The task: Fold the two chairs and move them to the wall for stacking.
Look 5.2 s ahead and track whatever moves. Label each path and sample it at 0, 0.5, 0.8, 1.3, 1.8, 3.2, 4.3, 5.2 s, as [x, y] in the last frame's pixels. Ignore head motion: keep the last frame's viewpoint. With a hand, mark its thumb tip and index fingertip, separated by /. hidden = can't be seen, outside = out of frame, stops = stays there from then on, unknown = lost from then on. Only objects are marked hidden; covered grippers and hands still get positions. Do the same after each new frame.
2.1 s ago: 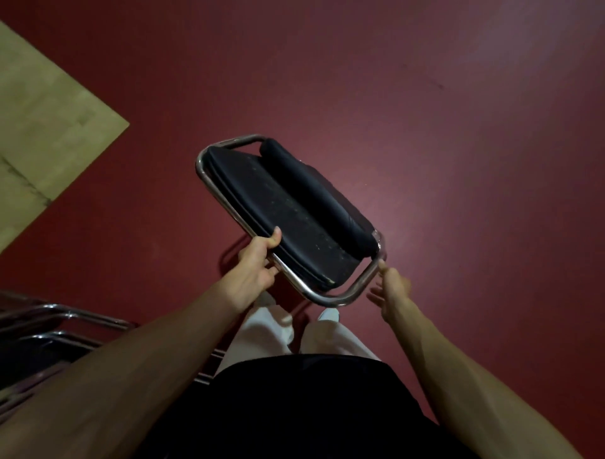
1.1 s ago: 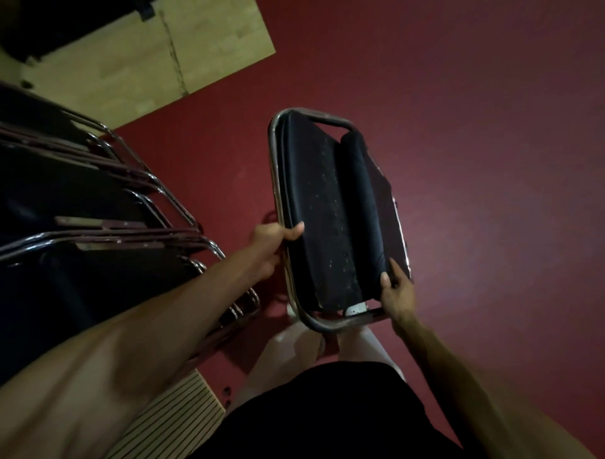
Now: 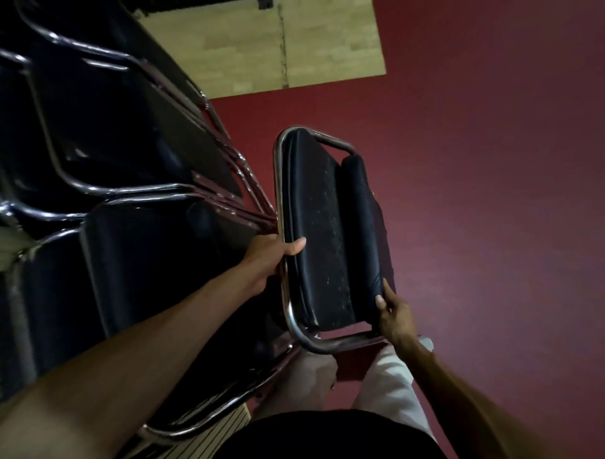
black padded folding chair with chrome frame: [337, 238] [259, 248] [237, 269] [234, 270] [251, 271] hidden hidden hidden
left hand: [309, 242]/[302, 241] [225, 255]/[223, 257] [198, 281]/[197, 282] [190, 283]/[193, 283] [198, 288]/[162, 277] outside outside outside
right hand: [378, 298]/[383, 281] [318, 293]/[318, 277] [302, 303]/[302, 288] [297, 311]/[296, 297] [330, 295]/[324, 290] outside outside outside

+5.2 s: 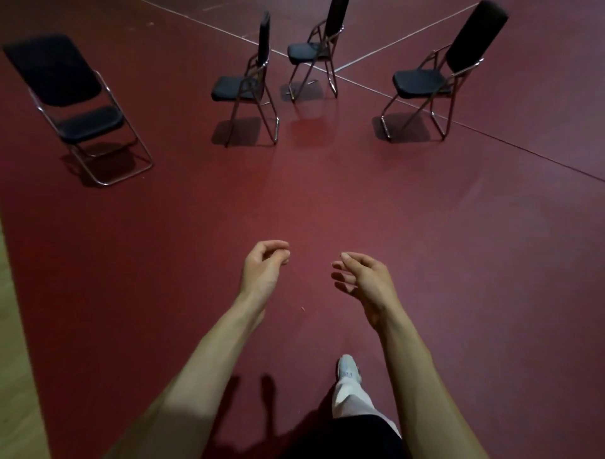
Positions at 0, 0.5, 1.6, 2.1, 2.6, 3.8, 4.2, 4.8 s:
left hand: [286, 254]/[289, 246] [233, 156]/[235, 145] [67, 82]/[66, 76] [23, 76]/[21, 70] outside [1, 48]/[1, 45] [5, 51]/[6, 50] [5, 78]/[7, 78]
right hand: [341, 257]/[338, 257] [282, 143]/[280, 146] [97, 71]/[96, 73] [44, 62]/[44, 65] outside [22, 51]/[24, 52] [24, 60]/[30, 64] [29, 94]/[32, 96]

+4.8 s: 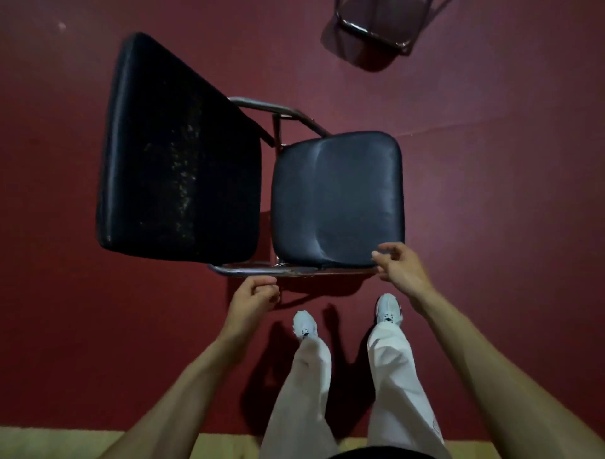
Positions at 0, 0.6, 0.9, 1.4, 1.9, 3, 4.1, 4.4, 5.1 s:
black padded folding chair with chrome frame: [268, 194] [268, 194] [265, 201] [270, 203] [266, 203] [199, 191] [176, 185] [176, 186] [154, 182]
left hand: [274, 291]/[277, 283] [268, 264]/[247, 277] [267, 271]/[252, 272] [267, 269]/[256, 268] [259, 268]/[249, 270] [117, 283]/[106, 268] [108, 317]/[92, 293] [53, 273]/[61, 265] outside/[51, 207]
right hand: [371, 252]/[375, 248] [357, 273]/[371, 274] [375, 252]/[382, 256] [375, 251]/[381, 246] [371, 253]/[381, 255] [253, 242]/[271, 224] [191, 226]/[215, 201] [199, 226]/[206, 206] [178, 240]/[181, 220]

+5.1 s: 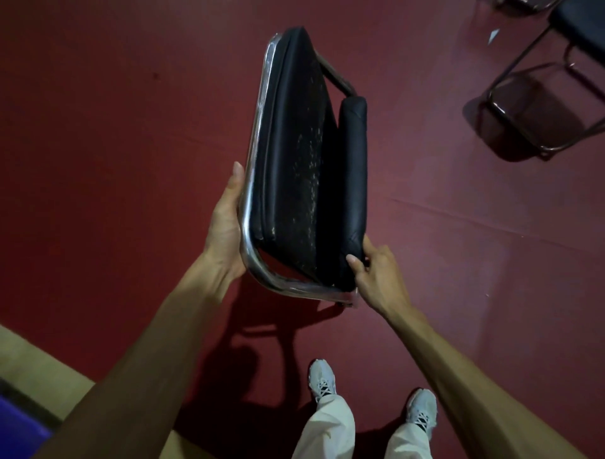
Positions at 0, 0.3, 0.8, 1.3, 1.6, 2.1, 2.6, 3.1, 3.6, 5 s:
black padded folding chair with chrome frame: [317, 180] [318, 176] [319, 174] [371, 170] [386, 165] [378, 223] [356, 432] outside outside hidden
left hand: [243, 168]/[287, 175] [270, 181]/[258, 185] [272, 180]/[262, 193] [339, 183]/[322, 210] [392, 169]/[369, 194] [390, 262]/[377, 271] outside outside outside unknown
right hand: [347, 257]/[351, 235] [340, 257]/[351, 234] [351, 296]/[329, 313] [372, 286]/[354, 291] [429, 259]/[408, 263] [442, 316]/[440, 323] [472, 416]/[482, 437] outside outside outside

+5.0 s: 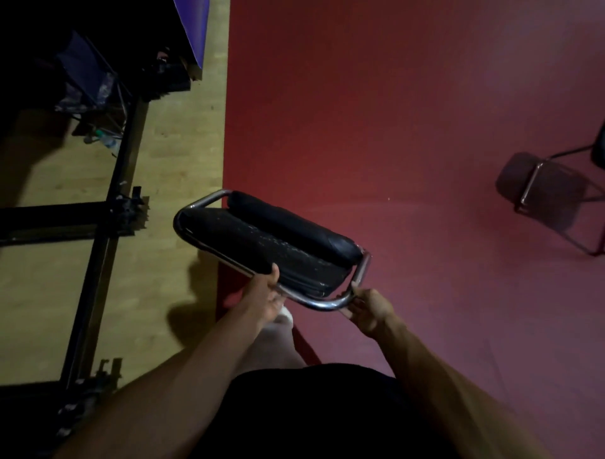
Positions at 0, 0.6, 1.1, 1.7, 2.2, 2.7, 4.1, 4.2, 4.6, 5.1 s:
black padded folding chair with chrome frame: [274, 244] outside outside hidden hidden hidden hidden hidden hidden hidden
left hand: [282, 268]/[287, 274] outside outside outside outside unknown
right hand: [349, 285]/[345, 290] outside outside outside outside unknown

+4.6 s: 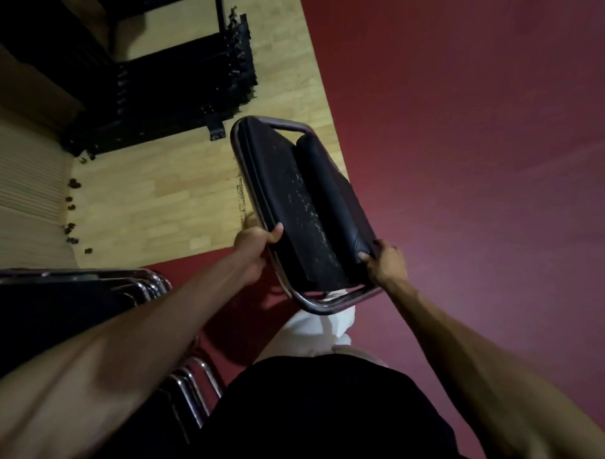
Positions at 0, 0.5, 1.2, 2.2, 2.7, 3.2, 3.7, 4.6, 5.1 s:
black padded folding chair with chrome frame: [310, 213] [256, 262] [27, 301] outside outside outside outside hidden hidden
left hand: [284, 230]/[280, 226] [238, 270]/[236, 262] [54, 306]/[63, 293] outside outside outside [54, 233]/[69, 227] outside outside
right hand: [360, 255]/[373, 244] [316, 296]/[333, 281] [149, 326]/[165, 303] [27, 360]/[35, 342] [23, 370]/[39, 345] [29, 356]/[39, 344] [137, 244]/[145, 237] outside outside

